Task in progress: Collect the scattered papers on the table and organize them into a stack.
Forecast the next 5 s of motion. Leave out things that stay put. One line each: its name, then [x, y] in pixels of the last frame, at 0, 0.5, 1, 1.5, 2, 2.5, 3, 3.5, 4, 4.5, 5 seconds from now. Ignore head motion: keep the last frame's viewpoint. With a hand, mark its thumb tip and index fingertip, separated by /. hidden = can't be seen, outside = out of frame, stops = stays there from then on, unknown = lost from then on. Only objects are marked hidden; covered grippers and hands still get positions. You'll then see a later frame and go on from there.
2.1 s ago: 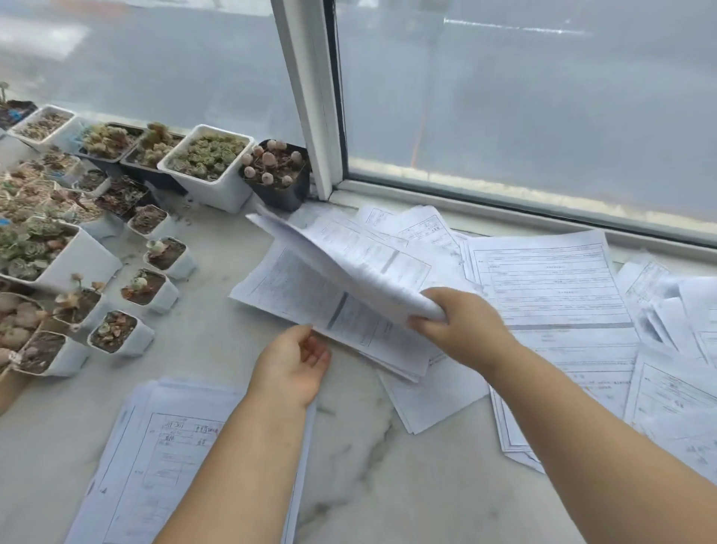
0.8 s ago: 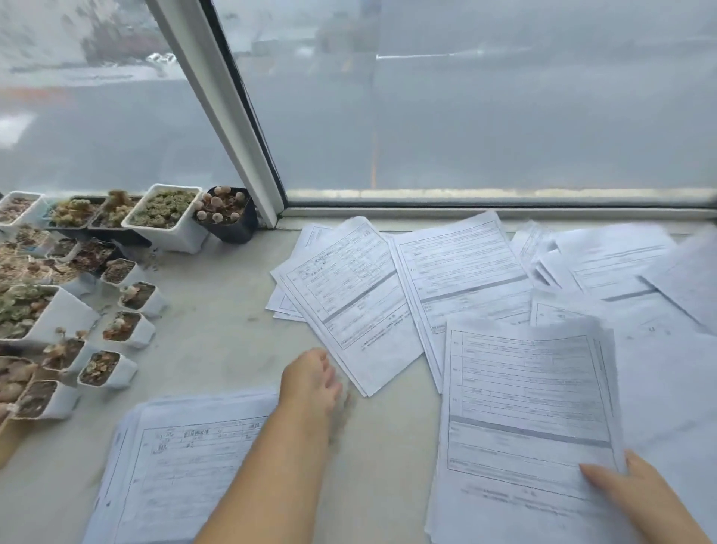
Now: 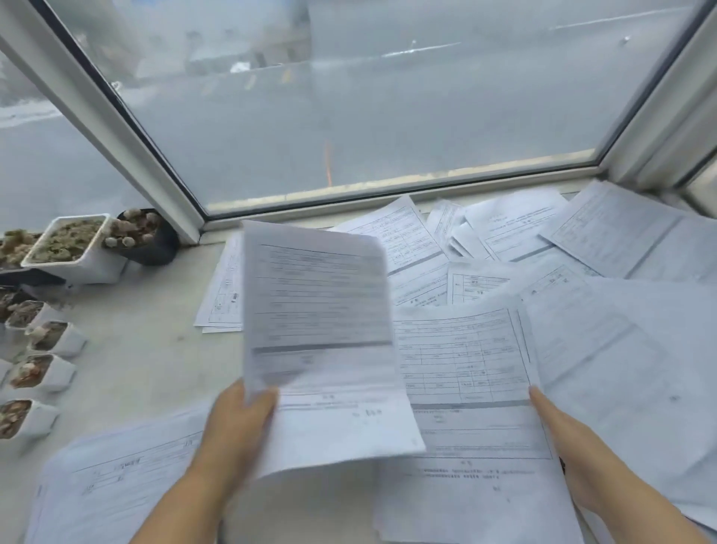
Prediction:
bundle of printed forms: [470, 421] [512, 406] [522, 409] [565, 422] [515, 404] [516, 422] [527, 497] [467, 472] [398, 464] [391, 409] outside
printed form: [325, 348] [516, 396] [531, 404] [582, 407] hidden hidden hidden hidden hidden hidden hidden
printed form: [403, 247] [403, 247] [401, 264] [459, 367] [519, 405] [517, 417] hidden hidden hidden hidden hidden
printed form sheets: [222, 286] [222, 286] [222, 286] [222, 286] [222, 286] [263, 273] [511, 480] [446, 446] [385, 399] [390, 370] [187, 509]
left hand: [277, 388]/[285, 385] [349, 345]/[344, 350] [397, 311]/[387, 310] [402, 416]/[404, 401] [351, 337]/[313, 289] [292, 299]/[294, 302] outside outside/[423, 530] [336, 539]/[323, 522] [304, 508]/[307, 477] outside
right hand: [523, 388]/[502, 401] [562, 424]/[554, 406] [578, 433]/[568, 413] [595, 381]/[570, 390] [567, 431]/[555, 414] [568, 449]/[550, 425] [605, 483]/[560, 492] outside/[549, 520] outside/[474, 504] [464, 488]/[448, 466] outside

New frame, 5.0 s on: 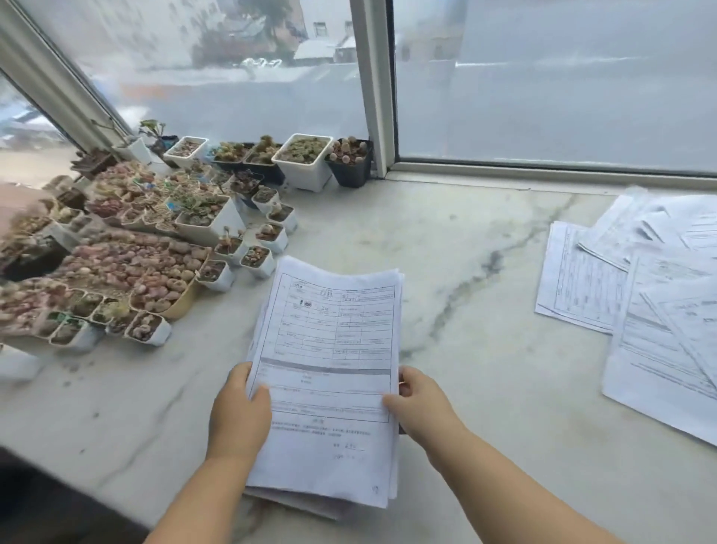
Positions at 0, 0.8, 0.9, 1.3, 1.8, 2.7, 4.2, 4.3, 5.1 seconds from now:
bundle of printed forms: [330, 376] [367, 341] stops
printed form with handwriting: [689, 325] [689, 325] [689, 325] outside [567, 382] [501, 405] hidden hidden hidden
printed form: [644, 348] [644, 348] [644, 348] [644, 348] [644, 348] [693, 350] [504, 404] [506, 404] hidden
printed form: hidden hidden hidden hidden hidden hidden outside outside [558, 397]
left hand: [260, 385]/[266, 367] [615, 423]/[643, 394] [677, 428]/[679, 392] outside [568, 398]/[567, 396] [468, 412]/[477, 408] [471, 402]/[469, 405] [472, 402]/[468, 406] [512, 422]/[514, 405]
right hand: [385, 399]/[375, 384] outside outside outside outside outside [700, 424]/[697, 420] outside/[712, 429] outside

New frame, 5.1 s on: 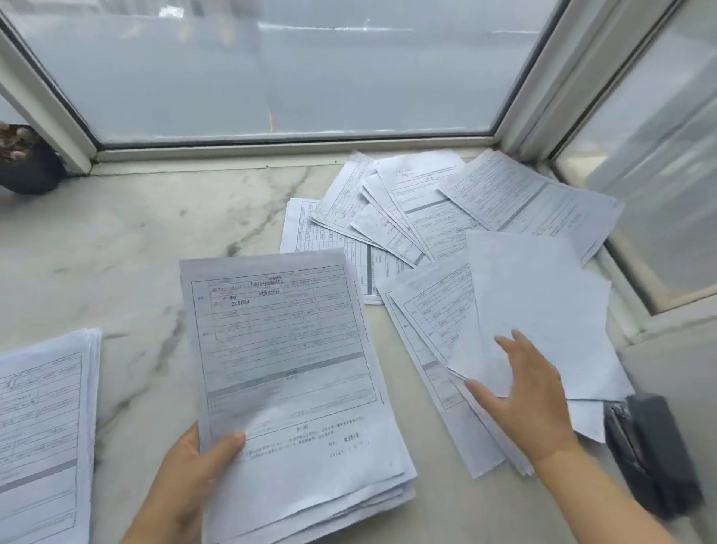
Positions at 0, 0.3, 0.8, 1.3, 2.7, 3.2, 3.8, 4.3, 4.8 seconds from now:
printed form: [291, 387] [333, 381] [331, 381] hidden hidden hidden hidden hidden hidden
blank white sheets: [538, 314] [538, 314] [533, 317] [340, 370] [289, 398] [290, 397] hidden hidden hidden
printed form sheets: [437, 337] [437, 337] [437, 337] [437, 337] [437, 337] [501, 341] [317, 398] [288, 326] [292, 309]
left hand: [244, 437]/[247, 416] [301, 413]/[296, 393] [292, 413]/[298, 395] [275, 372]/[298, 378] [253, 420]/[252, 408] [262, 419]/[255, 406] [255, 410]/[259, 400] [221, 391]/[222, 351] [237, 381]/[238, 366]
right hand: [466, 376]/[495, 339] [507, 412]/[533, 342] [571, 427]/[541, 375] [398, 457]/[365, 436] [444, 389]/[473, 347] [471, 382]/[468, 365] [315, 378]/[323, 356] [373, 312]/[357, 305] [352, 339]/[338, 319]

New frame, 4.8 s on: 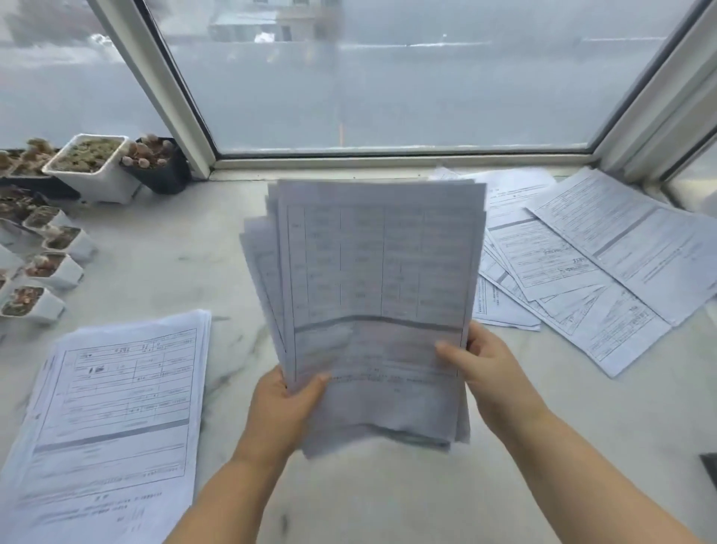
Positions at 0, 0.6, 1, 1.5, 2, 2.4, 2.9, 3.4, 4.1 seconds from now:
printed form sheets: [375, 314] [376, 289] [348, 337] [321, 351] [322, 356] [322, 361] [325, 364] [341, 360] hidden
printed form sheets: [502, 308] [502, 308] [502, 308] [502, 308] [418, 265] [421, 268] [426, 267] [414, 262] [400, 315]
left hand: [326, 374]/[329, 360] [315, 324]/[306, 340] [303, 359]/[305, 350] [280, 390]/[282, 379] [282, 388]/[283, 380] [282, 387]/[281, 378] [283, 387]/[283, 377] [304, 387]/[304, 376] [357, 357]/[362, 341]
right hand: [437, 350]/[425, 329] [423, 314]/[416, 294] [426, 323]/[424, 313] [476, 317]/[486, 283] [499, 305]/[472, 286] [472, 308]/[476, 297] [466, 305]/[475, 293] [443, 293]/[464, 313] [395, 363]/[391, 350]

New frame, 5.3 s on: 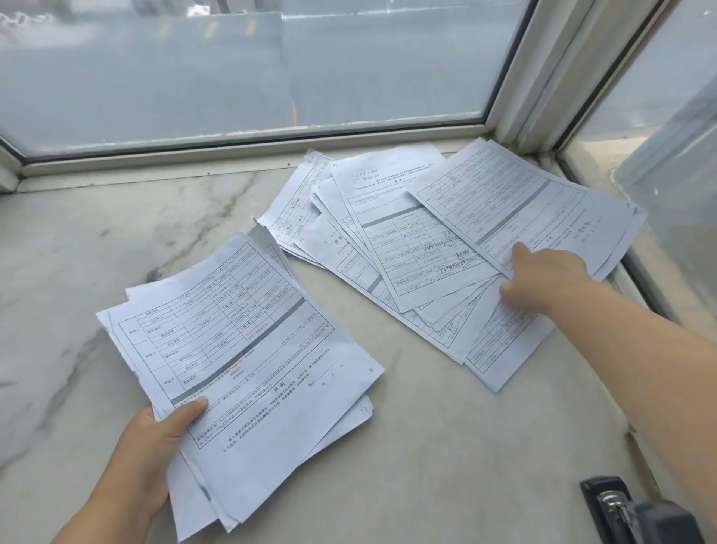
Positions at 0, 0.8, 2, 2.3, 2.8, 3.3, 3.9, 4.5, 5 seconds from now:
printed form sheets: [241, 365] [247, 363] [251, 359] [201, 413] hidden hidden hidden hidden hidden
printed form sheets: [527, 213] [526, 216] [329, 262] [203, 356] [236, 367] [235, 366] [236, 378] [0, 419] [0, 419]
fanned printed form sheets: [403, 230] [403, 230] [403, 230] [403, 230] [403, 230] [403, 230] [402, 230] [230, 391] [170, 494]
left hand: [206, 402]/[211, 385] [208, 402]/[211, 385] [211, 401]/[214, 384] [189, 381]/[207, 381] [137, 370]/[189, 350] [179, 379]/[205, 368] [185, 398]/[193, 393] [180, 412]/[184, 397] [70, 543]/[137, 463]
right hand: [512, 277]/[523, 244] [496, 286]/[533, 260] [359, 300]/[402, 325] [226, 393]/[270, 406] [345, 327]/[348, 310] [417, 293]/[452, 250] [431, 256]/[461, 282] [184, 470]/[218, 469] [327, 384]/[336, 390]

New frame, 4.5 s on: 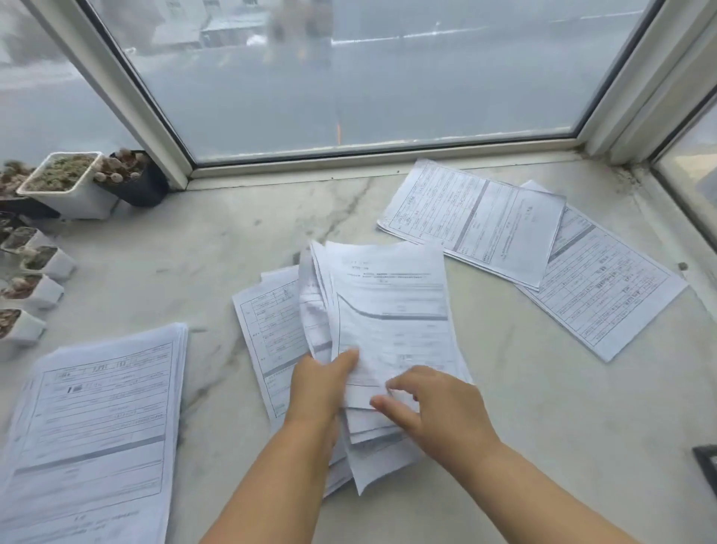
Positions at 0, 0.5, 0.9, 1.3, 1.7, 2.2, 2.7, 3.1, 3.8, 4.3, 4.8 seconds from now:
fanned printed form sheets: [387, 342] [369, 400] [367, 331] [323, 227] [313, 279] [338, 370] [337, 347] [337, 347] [337, 347] hidden hidden
printed form sheets: [470, 222] [470, 222] [470, 222] [470, 222] [470, 222] [470, 222] [470, 222] [470, 222] [456, 250] [356, 334] [350, 355]
printed form sheets: [605, 280] [605, 280] [605, 280] [605, 280] [605, 280] [605, 280] [605, 280] [605, 280] [605, 280] [605, 280] [582, 244]
left hand: [359, 350]/[357, 341] [340, 408]/[350, 375] [293, 354]/[305, 317] [258, 298]/[249, 272] [258, 301]/[247, 283] [273, 382]/[256, 352] [376, 378]/[361, 339] [378, 386]/[359, 346] [442, 286]/[430, 291] [308, 363]/[315, 349] [290, 366]/[262, 335]
right hand: [375, 388]/[388, 396] [466, 342]/[464, 351] [439, 321]/[432, 302] [403, 283]/[393, 234] [394, 285]/[384, 272] [401, 352]/[403, 334] [505, 291]/[519, 261] [496, 268]/[518, 241] [486, 343]/[460, 315] [567, 335]/[605, 289] [632, 319]/[605, 306]

